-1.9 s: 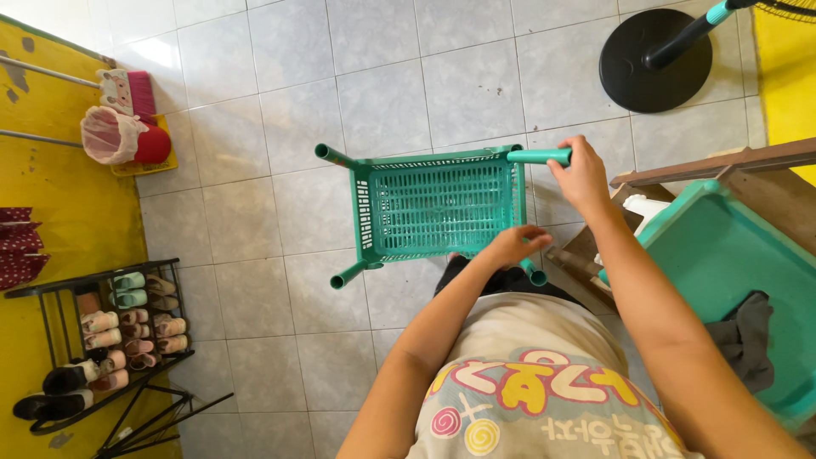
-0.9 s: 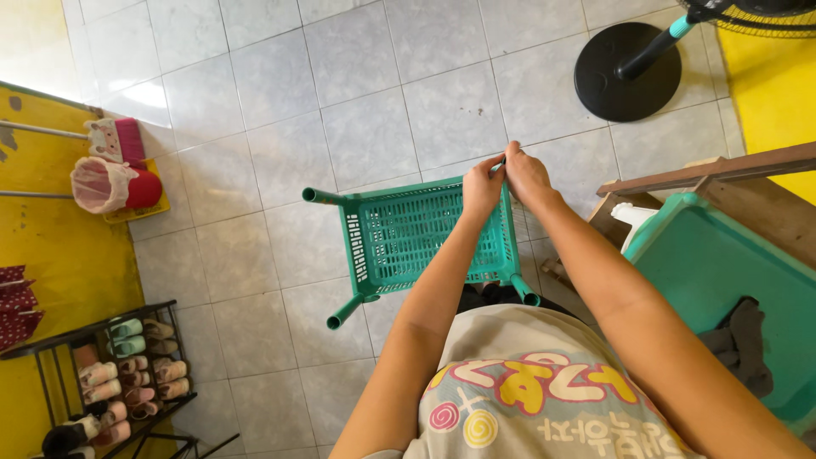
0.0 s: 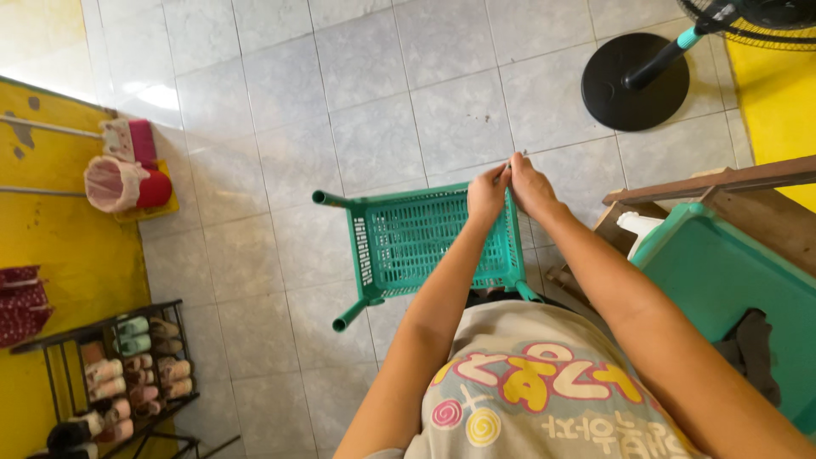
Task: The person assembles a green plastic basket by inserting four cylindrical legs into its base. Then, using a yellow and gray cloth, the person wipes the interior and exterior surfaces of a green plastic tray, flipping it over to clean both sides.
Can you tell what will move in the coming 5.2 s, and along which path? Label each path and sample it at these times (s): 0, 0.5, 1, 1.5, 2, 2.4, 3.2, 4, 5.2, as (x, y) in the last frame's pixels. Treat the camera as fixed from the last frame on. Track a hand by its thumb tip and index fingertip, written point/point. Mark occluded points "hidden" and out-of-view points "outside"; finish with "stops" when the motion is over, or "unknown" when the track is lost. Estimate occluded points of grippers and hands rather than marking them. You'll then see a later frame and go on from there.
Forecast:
green plastic tray: (733, 306) (733, 306) (733, 306) (709, 328) (703, 333) (712, 364) (707, 381) (684, 376) (786, 440)
yellow and gray cloth: (750, 354) (750, 354) (750, 354) (722, 389) (728, 399) (712, 418) (718, 439) (674, 433) (747, 416)
left hand: (507, 173)/(503, 167) (541, 254)/(540, 243) (618, 330)/(612, 311) (622, 316)/(597, 280) (625, 339)/(618, 322) (649, 366)/(653, 347) (689, 429)/(711, 412) (679, 427)/(676, 386) (675, 409)/(654, 380)
right hand: (509, 174)/(515, 161) (538, 259)/(548, 244) (642, 330)/(649, 324) (713, 404)/(745, 402) (741, 410)/(760, 414) (740, 423)/(753, 417) (714, 439)/(739, 438) (716, 432)/(720, 424) (656, 434)/(661, 421)

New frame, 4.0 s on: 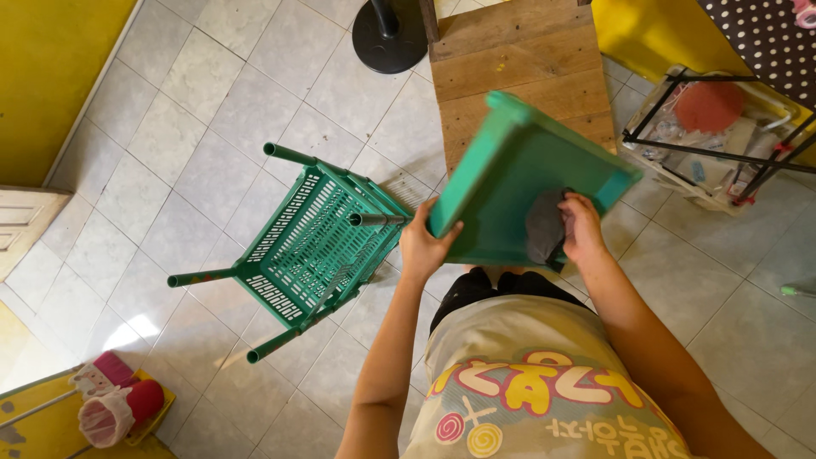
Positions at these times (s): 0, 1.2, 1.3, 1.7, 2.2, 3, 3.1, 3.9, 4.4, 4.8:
green plastic tray: (533, 185) (596, 162) (605, 168) (603, 169) (612, 180) (602, 175) (591, 172) (578, 110) (560, 117) (558, 96)
yellow and gray cloth: (548, 229) (501, 177) (507, 147) (494, 191) (511, 139) (542, 158) (526, 167) (495, 148) (533, 174) (503, 180)
left hand: (459, 226)/(437, 203) (449, 217)/(443, 212) (458, 225)/(446, 210) (455, 239)/(446, 210) (462, 237)/(454, 209) (455, 244)/(449, 216) (447, 245)/(441, 216) (433, 197)/(425, 185) (433, 196)/(423, 186) (428, 193)/(417, 177)
right hand: (564, 201)/(567, 193) (475, 244)/(469, 233) (469, 186)/(464, 165) (464, 234)/(461, 228) (464, 165)/(466, 130) (495, 195)/(488, 173) (504, 200)/(491, 187) (464, 203)/(454, 187) (494, 212)/(501, 207) (502, 225)/(493, 215)

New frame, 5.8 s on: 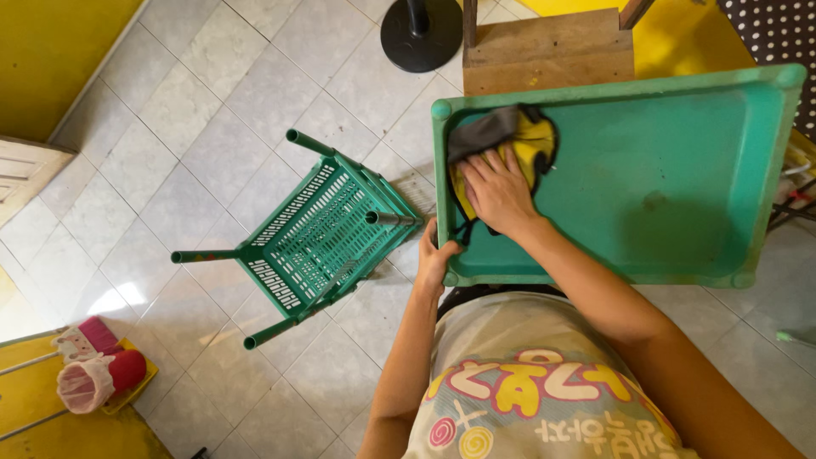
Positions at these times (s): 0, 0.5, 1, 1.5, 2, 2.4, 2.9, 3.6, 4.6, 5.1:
green plastic tray: (609, 182) (584, 183) (574, 181) (575, 201) (572, 214) (557, 217) (574, 208) (577, 171) (562, 167) (558, 159)
yellow and gray cloth: (504, 150) (611, 146) (644, 149) (556, 149) (552, 144) (574, 162) (638, 140) (568, 122) (546, 100) (556, 125)
left hand: (458, 246)/(455, 221) (447, 247)/(445, 220) (443, 248)/(441, 220) (450, 255)/(445, 227) (455, 261)/(452, 234) (440, 270)/(436, 241) (473, 194)/(432, 149) (503, 176)/(482, 168) (478, 175)/(467, 179) (471, 173)/(463, 176)
right hand: (471, 183)/(470, 163) (545, 160)/(556, 146) (587, 152)/(610, 127) (552, 160)/(552, 150) (528, 155)/(536, 135) (565, 157)/(582, 134) (608, 145)/(607, 125) (555, 171)/(556, 154) (494, 142)/(503, 122) (498, 167)/(510, 149)

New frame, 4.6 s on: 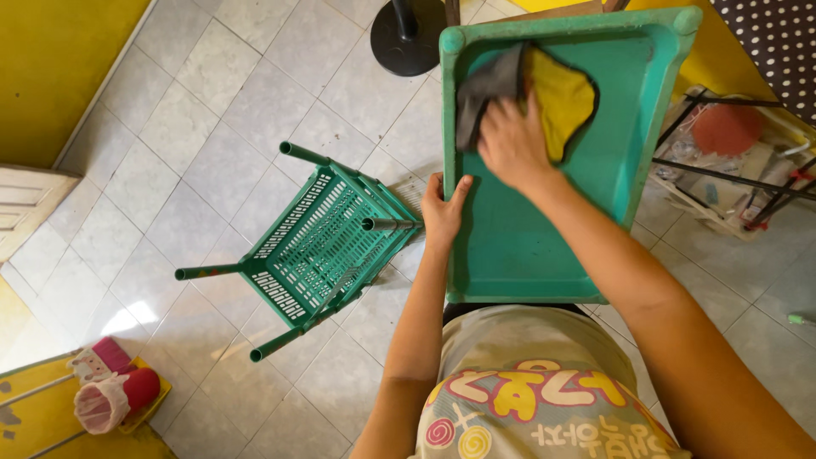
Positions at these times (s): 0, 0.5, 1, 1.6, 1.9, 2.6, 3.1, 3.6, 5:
green plastic tray: (551, 163) (546, 156) (513, 138) (503, 132) (522, 140) (518, 140) (480, 111) (508, 127) (551, 194)
yellow and gray cloth: (529, 98) (542, 121) (558, 140) (554, 148) (524, 120) (487, 100) (531, 202) (517, 161) (534, 117)
left hand: (468, 178)/(457, 181) (461, 176)/(453, 179) (442, 178)/(429, 186) (438, 176)/(426, 189) (449, 178)/(442, 181) (448, 173)/(438, 183) (430, 167)/(421, 184) (444, 170)/(442, 177) (480, 209)/(464, 189)
right hand: (481, 143)/(488, 123) (488, 168)/(498, 149) (546, 140)/(575, 104) (524, 166)/(547, 139) (483, 170)/(493, 148) (466, 155)/(465, 125) (495, 227)/(503, 214) (480, 213)/(486, 205) (536, 132)/(530, 96)

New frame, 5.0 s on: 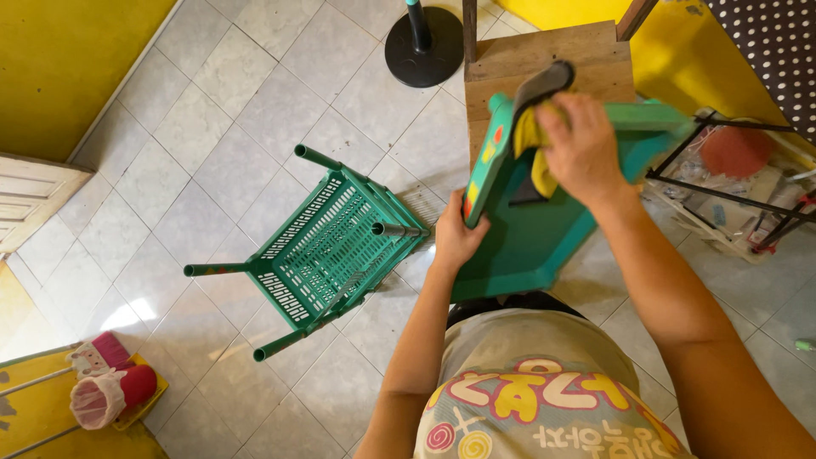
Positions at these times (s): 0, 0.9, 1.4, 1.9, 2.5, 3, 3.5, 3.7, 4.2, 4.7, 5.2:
green plastic tray: (555, 204) (527, 210) (518, 215) (505, 208) (505, 212) (562, 218) (554, 215) (553, 216) (525, 225) (516, 222) (577, 213)
yellow and gray cloth: (541, 128) (509, 199) (493, 197) (600, 150) (590, 188) (491, 185) (561, 195) (550, 194) (640, 177) (643, 197) (593, 185)
left hand: (484, 216)/(470, 195) (466, 214)/(453, 210) (465, 216)/(449, 215) (437, 214)/(429, 204) (435, 218)/(382, 193) (477, 224)/(462, 210) (463, 229)/(448, 217) (459, 238)/(443, 222) (434, 242)/(422, 230) (404, 244)/(397, 234) (517, 224)/(498, 190)
right hand: (542, 142)/(538, 106) (524, 210)/(519, 183) (514, 211)/(505, 187) (584, 162)/(603, 139) (565, 178)/(579, 158) (505, 221)/(503, 182) (530, 227)/(531, 190) (541, 212)/(533, 183) (642, 168)/(675, 150) (626, 174)/(641, 156) (556, 205)/(558, 166)

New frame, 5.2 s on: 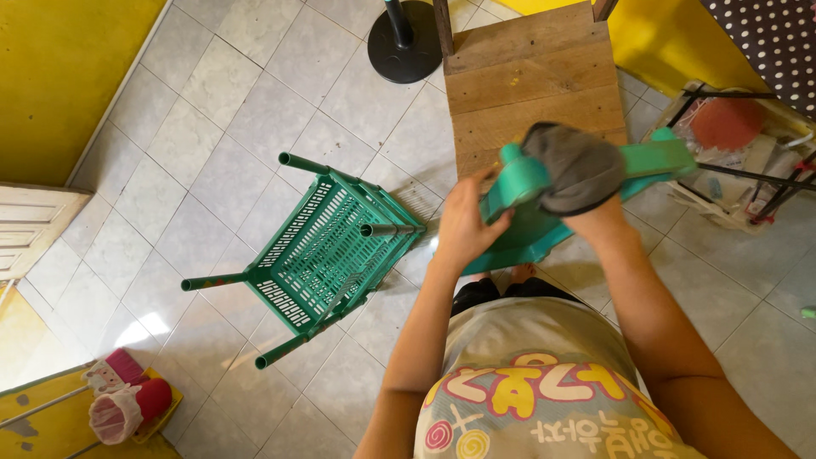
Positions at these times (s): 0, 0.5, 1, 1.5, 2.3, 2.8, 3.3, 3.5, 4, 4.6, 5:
green plastic tray: (561, 198) (508, 211) (502, 207) (492, 186) (543, 191) (581, 189) (558, 185) (533, 170) (540, 167) (542, 130) (564, 130)
yellow and gray cloth: (574, 168) (584, 170) (537, 173) (568, 169) (611, 156) (536, 158) (555, 149) (638, 115) (649, 123) (474, 244) (620, 81)
left hand: (504, 213)/(481, 181) (468, 212)/(452, 204) (446, 210)/(432, 207) (423, 188)/(382, 167) (443, 202)/(429, 188) (457, 207)/(449, 196) (447, 207)/(431, 189) (431, 206)/(414, 185) (438, 206)/(419, 184) (432, 195)/(415, 181) (441, 186)/(423, 165)
right hand: (539, 191)/(536, 152) (584, 159)/(576, 144) (503, 189)/(515, 151) (557, 143)/(563, 134) (603, 166)/(615, 150) (469, 185)/(474, 164) (493, 176)/(505, 145) (589, 137)/(607, 125) (609, 129)/(627, 111) (465, 253)/(472, 246) (588, 96)/(602, 76)

